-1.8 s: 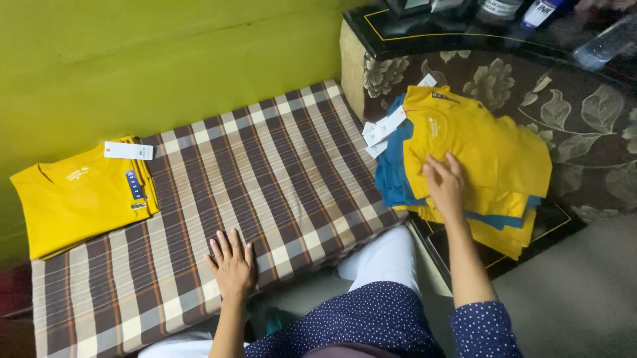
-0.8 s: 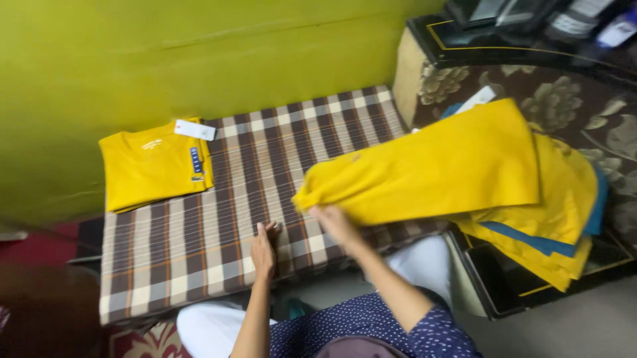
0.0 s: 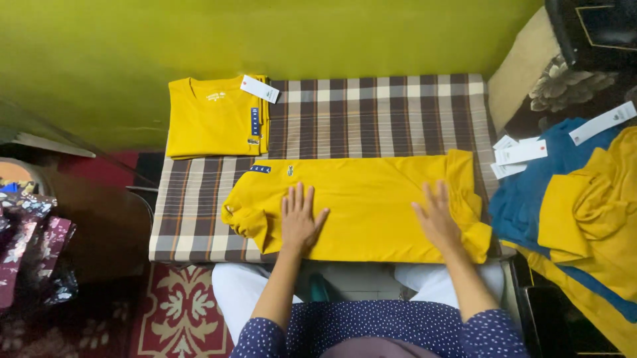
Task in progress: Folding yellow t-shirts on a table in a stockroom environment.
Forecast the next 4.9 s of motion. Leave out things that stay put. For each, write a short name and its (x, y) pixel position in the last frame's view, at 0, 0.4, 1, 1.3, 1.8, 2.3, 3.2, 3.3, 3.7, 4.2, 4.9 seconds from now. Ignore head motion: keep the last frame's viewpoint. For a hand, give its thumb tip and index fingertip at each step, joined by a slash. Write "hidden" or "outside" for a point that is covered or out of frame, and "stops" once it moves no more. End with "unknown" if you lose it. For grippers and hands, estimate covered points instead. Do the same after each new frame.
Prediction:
yellow t-shirt: (360, 207) (360, 208) (351, 219) (358, 105) (351, 139) (352, 156) (365, 193) (366, 194) (356, 192) (349, 187) (343, 175)
left hand: (329, 210)/(313, 186) (262, 178)/(234, 170) (279, 226)/(269, 216) (251, 120)/(239, 116) (233, 167)/(237, 167) (289, 178)/(272, 147) (310, 216)/(305, 205) (351, 227)/(346, 208) (282, 211)/(263, 195) (268, 201)/(248, 190) (247, 127)/(247, 123)
right hand: (415, 206)/(426, 184) (443, 184)/(457, 167) (431, 226)/(429, 214) (447, 137)/(462, 126) (468, 175)/(462, 164) (407, 178)/(413, 165) (424, 221)/(425, 214) (384, 222)/(384, 203) (419, 218)/(429, 200) (425, 210)/(438, 191) (400, 175)/(404, 157)

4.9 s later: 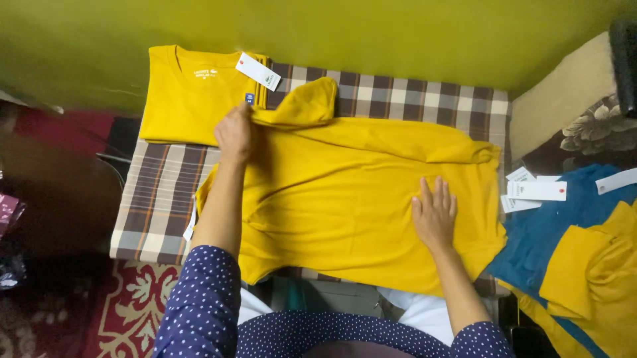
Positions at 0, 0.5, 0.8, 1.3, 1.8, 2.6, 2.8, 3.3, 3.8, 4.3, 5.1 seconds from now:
yellow t-shirt: (353, 199) (357, 200) (354, 207) (355, 178) (352, 182) (329, 193) (329, 210) (337, 207) (336, 204) (333, 200) (344, 201)
left hand: (249, 118)/(248, 113) (311, 170)/(307, 156) (273, 130)/(251, 118) (359, 183)/(355, 157) (240, 189)/(213, 171) (163, 222)/(153, 228) (148, 244)/(138, 245) (308, 205)/(292, 182) (335, 170)/(327, 147) (312, 125)/(295, 115) (235, 138)/(232, 133)
right hand: (415, 200)/(422, 179) (454, 169)/(460, 159) (458, 161)/(477, 156) (364, 187)/(358, 164) (452, 224)/(462, 203) (475, 266)/(470, 261) (483, 300)/(474, 299) (373, 226)/(382, 202) (349, 178)/(354, 158) (439, 154)/(447, 152) (465, 145)/(470, 140)

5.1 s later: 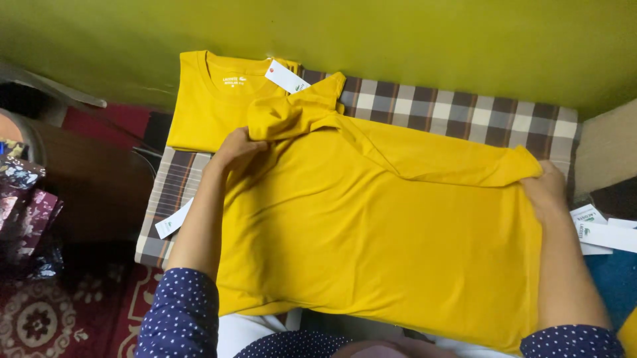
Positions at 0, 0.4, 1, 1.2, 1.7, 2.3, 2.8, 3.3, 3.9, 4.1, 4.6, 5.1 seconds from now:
yellow t-shirt: (373, 224) (371, 220) (364, 231) (359, 215) (359, 230) (369, 177) (360, 185) (353, 220) (356, 228) (358, 225) (352, 230) (348, 228)
left hand: (265, 147)/(261, 141) (250, 138)/(252, 138) (202, 211)/(181, 197) (200, 266)/(171, 255) (195, 291)/(204, 294) (203, 173)/(199, 187) (193, 184)/(183, 194) (185, 232)/(172, 243) (337, 265)/(326, 234) (338, 257)/(326, 226) (237, 242)/(211, 226) (231, 239)/(206, 224)
right hand: (518, 175)/(525, 169) (533, 170)/(532, 158) (522, 276)/(532, 262) (509, 307)/(518, 290) (516, 322)/(519, 321) (520, 217)/(524, 221) (530, 228)/(541, 242) (539, 272)/(546, 277) (500, 279)/(520, 258) (487, 272)/(511, 254) (317, 279)/(313, 251) (277, 239)/(262, 232)

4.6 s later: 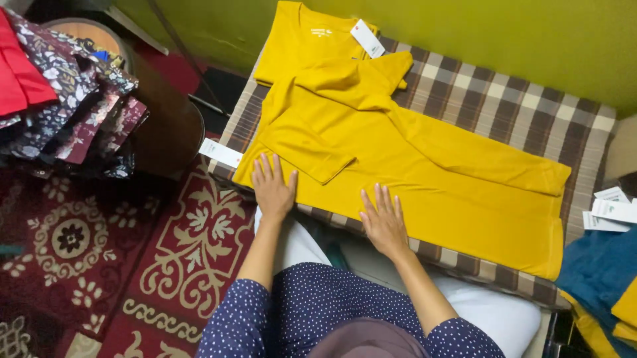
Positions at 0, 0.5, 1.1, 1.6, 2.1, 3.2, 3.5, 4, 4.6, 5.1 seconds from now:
yellow t-shirt: (400, 177) (398, 173) (396, 165) (395, 165) (385, 163) (391, 160) (389, 172) (391, 176) stops
left hand: (296, 172)/(275, 156) (292, 169)/(273, 152) (274, 152)/(265, 146) (291, 119)/(281, 109) (316, 143)/(304, 123) (322, 145)/(307, 125) (320, 152)/(305, 132) (450, 224)/(448, 196) (428, 164)/(419, 145) (389, 135)/(400, 119)
right hand: (360, 215)/(362, 192) (330, 178)/(319, 168) (339, 182)/(330, 177) (360, 160)/(373, 155) (329, 171)/(330, 149) (326, 192)/(323, 168) (422, 219)/(424, 195) (475, 231)/(491, 212) (479, 191)/(485, 177) (516, 181)/(510, 177)

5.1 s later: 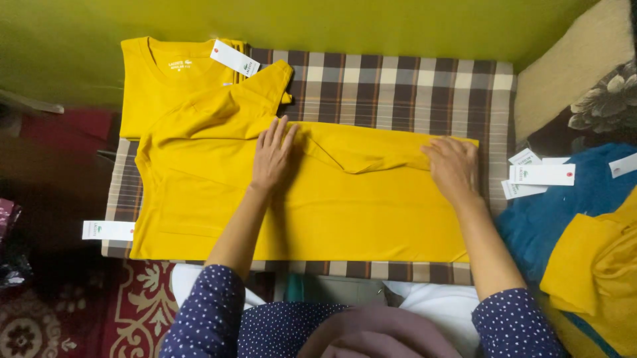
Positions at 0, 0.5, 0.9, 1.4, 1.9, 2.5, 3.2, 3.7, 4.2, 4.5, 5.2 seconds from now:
yellow t-shirt: (307, 191) (308, 194) (308, 203) (309, 200) (313, 202) (301, 196) (271, 196) (295, 187) (297, 191) (298, 195) (301, 206)
left hand: (291, 147)/(296, 127) (276, 166)/(275, 160) (277, 197)/(276, 194) (353, 183)/(352, 156) (321, 172)/(308, 149) (135, 155)/(186, 155) (87, 127)/(135, 135) (144, 128)/(144, 133) (242, 161)/(226, 139) (182, 156)/(154, 143) (320, 169)/(304, 146)
right hand: (428, 154)/(423, 151) (457, 171)/(459, 169) (480, 196)/(470, 193) (345, 180)/(346, 156) (369, 178)/(380, 152) (252, 123)/(256, 118) (210, 213)/(204, 205) (266, 162)/(265, 137) (294, 162)/(288, 138) (440, 157)/(460, 139) (390, 168)/(398, 147)

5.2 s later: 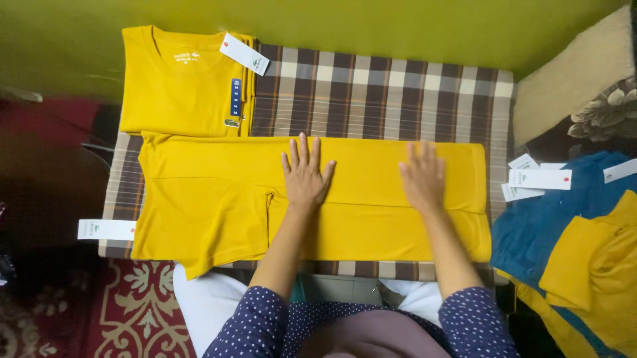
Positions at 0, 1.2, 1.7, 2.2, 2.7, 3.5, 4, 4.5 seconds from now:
yellow t-shirt: (314, 199) (324, 202) (316, 195) (312, 182) (314, 191) stops
left hand: (334, 163)/(318, 139) (317, 213)/(287, 196) (280, 214)/(273, 200) (161, 126)/(136, 121) (268, 161)/(257, 139) (206, 167)/(197, 151) (152, 164)/(195, 174) (186, 173)/(178, 175)
right hand: (401, 164)/(409, 142) (443, 240)/(457, 217) (399, 207)/(400, 193) (284, 165)/(280, 141) (278, 169)/(272, 146) (294, 223)/(279, 207) (278, 153)/(281, 151) (265, 162)/(271, 145)

